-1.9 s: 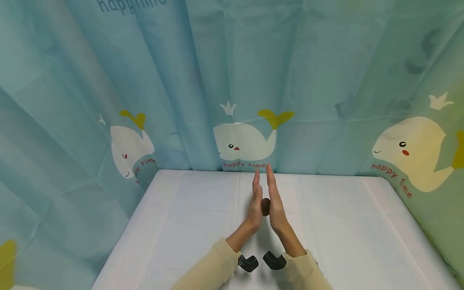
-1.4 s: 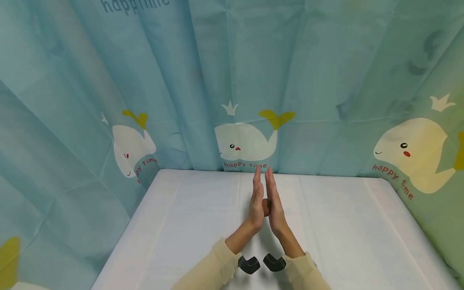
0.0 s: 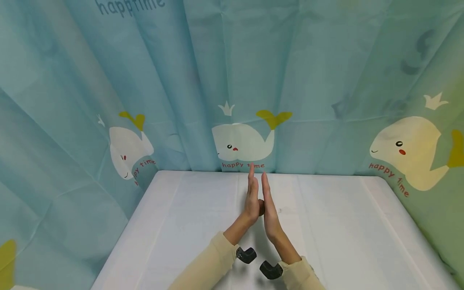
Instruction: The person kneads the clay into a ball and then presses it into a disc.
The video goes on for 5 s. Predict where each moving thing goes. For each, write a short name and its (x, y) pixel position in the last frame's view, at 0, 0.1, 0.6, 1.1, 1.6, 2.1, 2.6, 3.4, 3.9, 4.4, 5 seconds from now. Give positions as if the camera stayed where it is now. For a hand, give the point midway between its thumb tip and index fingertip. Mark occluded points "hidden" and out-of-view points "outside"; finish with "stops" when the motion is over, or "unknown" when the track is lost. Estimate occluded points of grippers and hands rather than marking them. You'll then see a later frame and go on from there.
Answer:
left hand: (253, 171) (255, 173) (260, 181) (254, 173) (260, 179) (261, 181) (256, 171) (256, 174) (259, 177) (254, 176) (260, 178)

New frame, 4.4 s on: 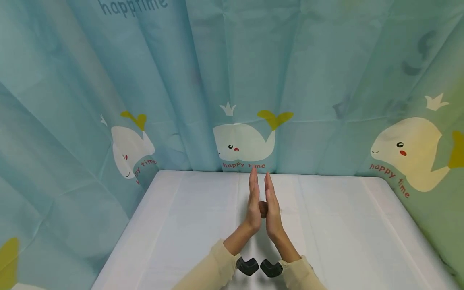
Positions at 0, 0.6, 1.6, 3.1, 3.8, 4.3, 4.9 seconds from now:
right hand: (269, 181) (273, 177) (274, 172) (269, 172) (267, 177) (272, 171) (265, 178)

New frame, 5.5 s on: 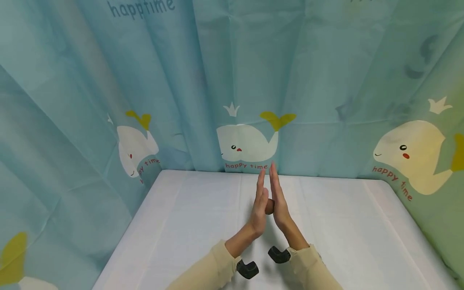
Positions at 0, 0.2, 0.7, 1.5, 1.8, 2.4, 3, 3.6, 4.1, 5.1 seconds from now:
left hand: (263, 178) (256, 171) (262, 177) (258, 170) (264, 175) (259, 171) (257, 172) (260, 176) (260, 176) (264, 180)

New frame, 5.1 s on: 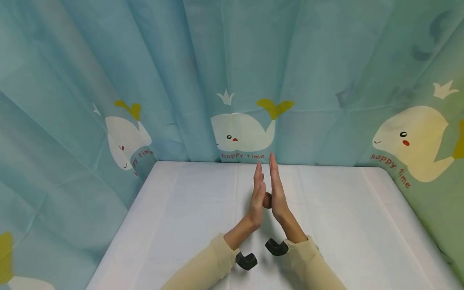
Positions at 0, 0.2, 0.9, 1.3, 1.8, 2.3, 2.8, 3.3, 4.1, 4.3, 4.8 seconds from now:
left hand: (260, 172) (261, 170) (258, 168) (253, 163) (254, 167) (249, 161) (255, 171) (251, 162) (252, 163) (253, 164) (259, 170)
right hand: (273, 163) (272, 165) (269, 161) (266, 168) (266, 163) (263, 172) (266, 166) (264, 171) (265, 171) (266, 171) (270, 169)

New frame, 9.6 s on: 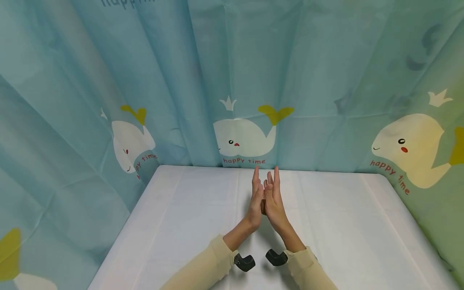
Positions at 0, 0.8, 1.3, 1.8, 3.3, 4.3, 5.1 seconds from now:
brown clay lump: (264, 207) (266, 208) (276, 210) (278, 210) hidden hidden hidden
left hand: (259, 175) (256, 178) (233, 180) (234, 187) (228, 192) (228, 193) (228, 189)
right hand: (272, 176) (273, 176) (278, 179) (279, 180) (300, 180) (309, 185) (307, 186)

